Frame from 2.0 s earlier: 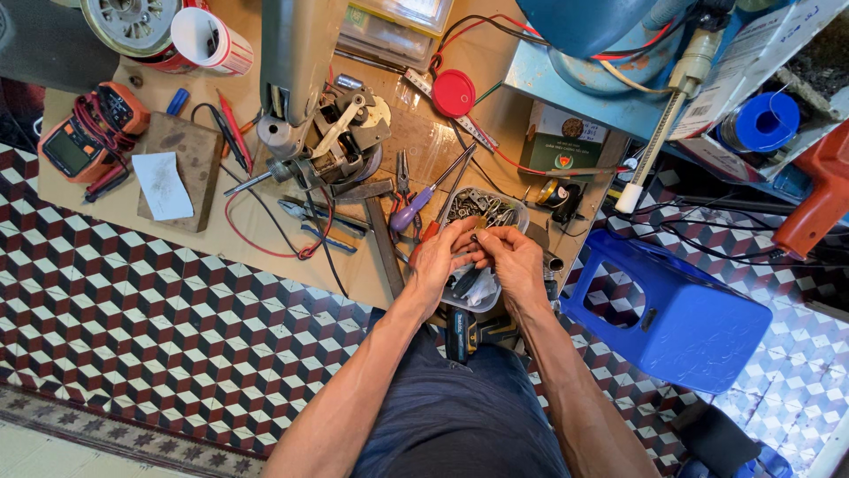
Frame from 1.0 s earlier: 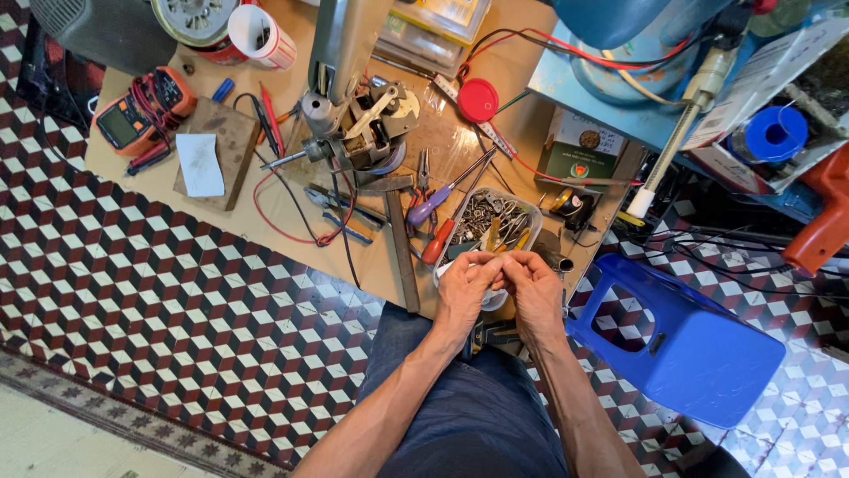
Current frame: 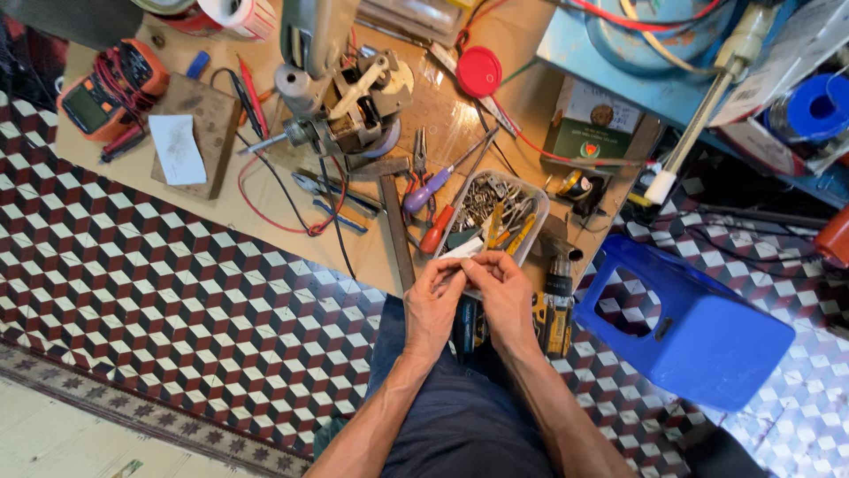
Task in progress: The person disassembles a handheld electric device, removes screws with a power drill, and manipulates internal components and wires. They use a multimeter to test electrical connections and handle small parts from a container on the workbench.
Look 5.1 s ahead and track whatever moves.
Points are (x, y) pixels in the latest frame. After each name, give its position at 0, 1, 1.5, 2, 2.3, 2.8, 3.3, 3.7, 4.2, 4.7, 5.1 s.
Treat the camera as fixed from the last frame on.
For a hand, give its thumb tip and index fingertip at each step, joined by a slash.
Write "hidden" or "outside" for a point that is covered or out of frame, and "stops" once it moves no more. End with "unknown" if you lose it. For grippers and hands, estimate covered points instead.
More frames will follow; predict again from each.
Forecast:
grey-green fan stand with motor: (313, 60) (313, 60) (313, 60) (313, 60) (313, 60) (313, 60) (313, 60) (313, 60) (313, 60) outside outside
small metal screw: (463, 262) (410, 118) (391, 86) (404, 40) hidden hidden hidden hidden hidden hidden hidden
left hand: (465, 274)/(462, 263) (401, 133)/(412, 132) (374, 88)/(399, 93) (363, 127)/(365, 112) (387, 112)/(345, 46) (404, 104)/(373, 53) (405, 98)/(373, 47) (406, 91)/(373, 47) (358, 96)/(328, 42) (334, 4)/outside (389, 40)/outside
right hand: (472, 262)/(475, 259) (419, 125)/(420, 118) (409, 92)/(412, 94) (403, 37)/(413, 39) (396, 36)/(406, 35) (374, 31)/(380, 18) (376, 26)/(388, 20) (371, 27)/(380, 22) (364, 17)/(387, 24) (620, 263)/(599, 252) (586, 298)/(574, 298)

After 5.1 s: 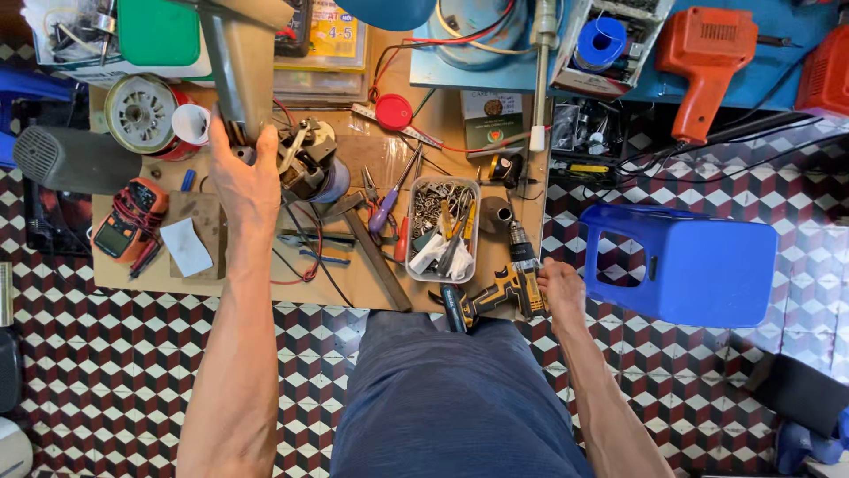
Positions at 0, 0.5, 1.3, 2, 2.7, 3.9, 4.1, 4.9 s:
grey-green fan stand with motor: (245, 86) (241, 80) (212, 92) stops
yellow and black cordless drill: (511, 287) (514, 279) (579, 294) (103, 92) (133, 82) (139, 60) (125, 59) (141, 57)
left hand: (268, 129)/(222, 101) (260, 129)/(228, 108) (274, 206)/(261, 179) (291, 134)/(277, 122) (308, 135)/(310, 137) (301, 134)/(300, 129) (301, 130)/(294, 124) (289, 135)/(288, 130)
right hand: (549, 261)/(543, 266) (495, 283)/(495, 291) (564, 293)/(587, 281) (218, 146)/(235, 106) (233, 135)/(260, 113) (236, 124)/(265, 98) (227, 123)/(251, 95) (232, 118)/(257, 108)

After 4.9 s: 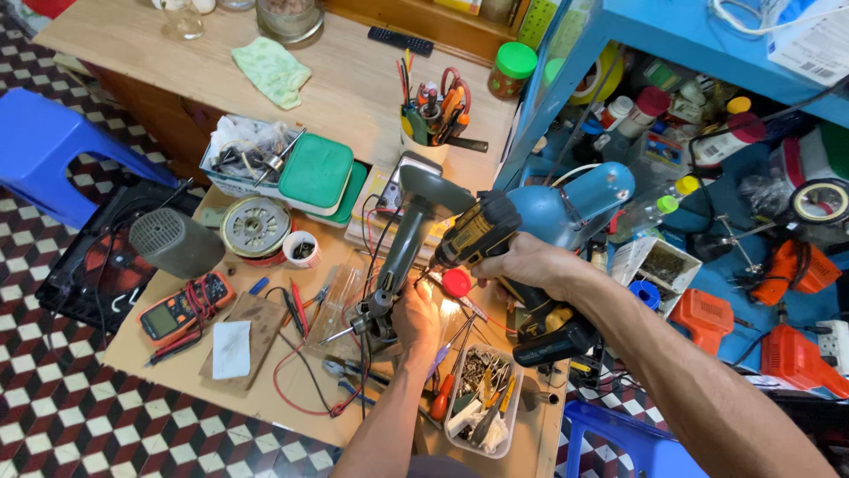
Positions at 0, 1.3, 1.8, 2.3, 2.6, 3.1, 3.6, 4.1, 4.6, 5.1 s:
yellow and black cordless drill: (488, 236) (493, 235) (492, 239) (491, 241) (491, 239) (487, 243) (513, 289) outside (548, 477) (547, 475)
left hand: (422, 283)/(417, 279) (427, 280)/(423, 288) (427, 279)/(417, 286) (427, 283)/(419, 290) (426, 283)/(418, 288) (425, 283)/(416, 287) (419, 290)/(412, 283) (398, 289)/(396, 288) (410, 295)/(404, 289) (423, 298)/(416, 281)
right hand: (474, 272)/(476, 269) (483, 279)/(485, 272) (484, 283)/(486, 276) (482, 284)/(484, 273) (483, 283)/(483, 268) (480, 288)/(482, 267) (502, 329)/(509, 307) outside (524, 466)/(516, 470) (618, 354)/(613, 355)

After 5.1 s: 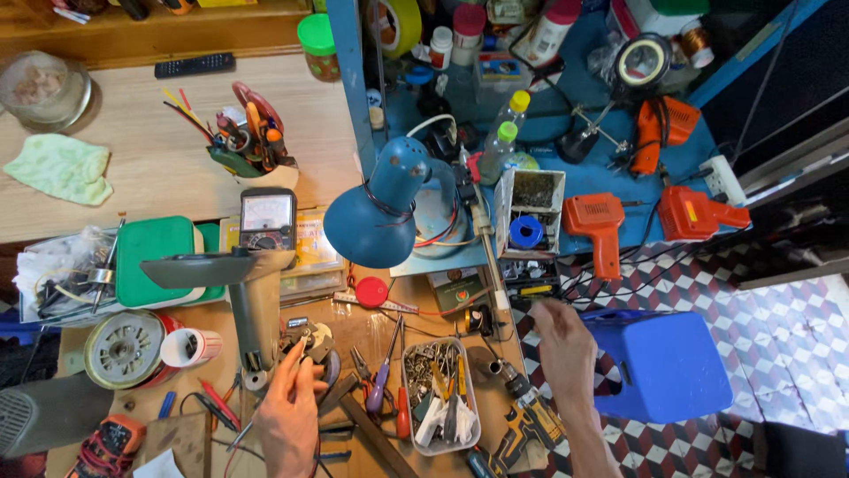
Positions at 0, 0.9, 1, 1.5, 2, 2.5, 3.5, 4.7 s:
grey-green fan stand with motor: (257, 325) (241, 320) (234, 320) (219, 330) (207, 338) (215, 335) (216, 332) (215, 328)
clear oil bottle with green cap: (496, 154) (447, 358) (440, 384) (300, 436) (300, 436) (293, 440) (295, 438) (303, 430)
left hand: (308, 364)/(300, 343) (270, 342)/(256, 338) (265, 338)/(259, 337) (248, 344)/(253, 357) (234, 352)/(244, 358) (243, 350)/(246, 350) (245, 348)/(254, 354) (247, 343)/(251, 356)

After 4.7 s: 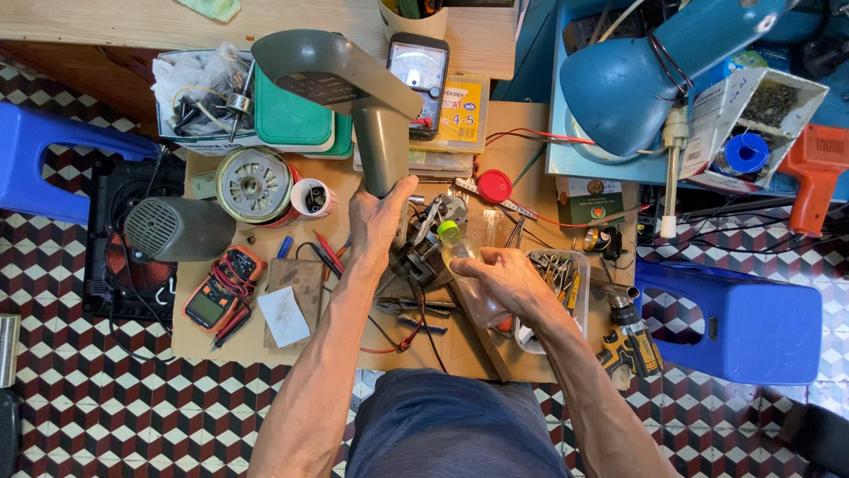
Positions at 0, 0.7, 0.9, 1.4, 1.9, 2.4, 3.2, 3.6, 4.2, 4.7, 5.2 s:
grey-green fan stand with motor: (383, 157) (376, 151) (372, 154) (374, 165) (381, 154) (346, 166) (312, 216) (311, 231) (332, 264) (363, 278) (358, 286)
clear oil bottle with green cap: (472, 274) (536, 281) (762, 199) (752, 30) (752, 30) (752, 30) (752, 30) (752, 30) (752, 30) hidden hidden
left hand: (410, 181)/(405, 197) (406, 181)/(398, 178) (399, 179)/(388, 175) (401, 184)/(389, 187) (405, 171)/(393, 180) (374, 181)/(372, 177) (322, 209)/(345, 207) (318, 232)/(340, 219) (334, 264)/(355, 262) (354, 274)/(380, 265) (344, 276)/(380, 258)
right hand: (461, 264)/(476, 281) (525, 271)/(527, 255) (724, 198)/(756, 178) (715, 39)/(789, 14) (693, 172)/(721, 153) (459, 250)/(464, 229) (447, 258)/(441, 234) (421, 270)/(444, 235) (405, 294)/(454, 220) (393, 310)/(431, 222) (382, 306)/(427, 222)

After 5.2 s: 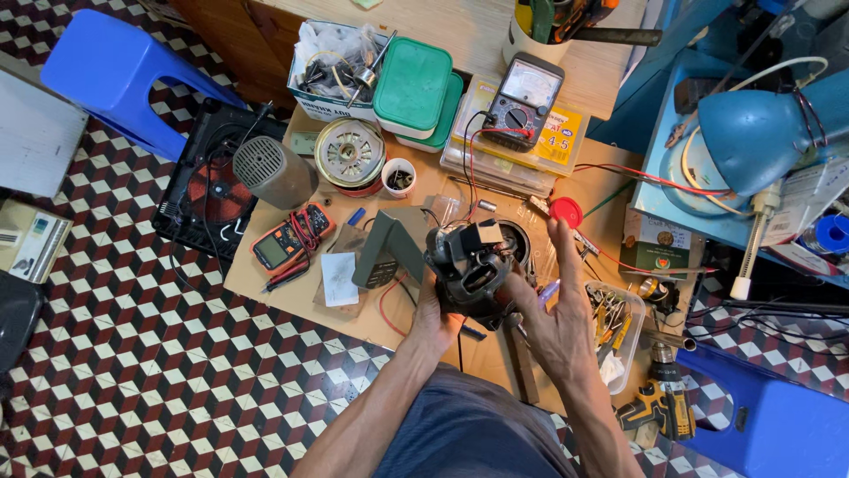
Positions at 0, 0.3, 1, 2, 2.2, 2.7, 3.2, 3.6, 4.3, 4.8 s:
grey-green fan stand with motor: (454, 268) (450, 266) (456, 273) (482, 279) (485, 283) (485, 282) (480, 280) (475, 270) (483, 277) (480, 276)
left hand: (430, 260)/(462, 255) (432, 256)/(468, 247) (424, 280)/(451, 308) (463, 307)/(467, 267) (460, 310)/(462, 270) (459, 307)/(461, 266) (455, 296)/(458, 255) (447, 279)/(448, 237) (460, 288)/(463, 249) (457, 287)/(460, 246)
right hand: (501, 283)/(559, 220) (451, 313)/(517, 244) (466, 323)/(517, 238) (468, 334)/(524, 243) (467, 333)/(521, 246) (466, 336)/(517, 248) (461, 329)/(514, 240) (455, 320)/(515, 227) (462, 325)/(517, 235) (462, 325)/(516, 236)

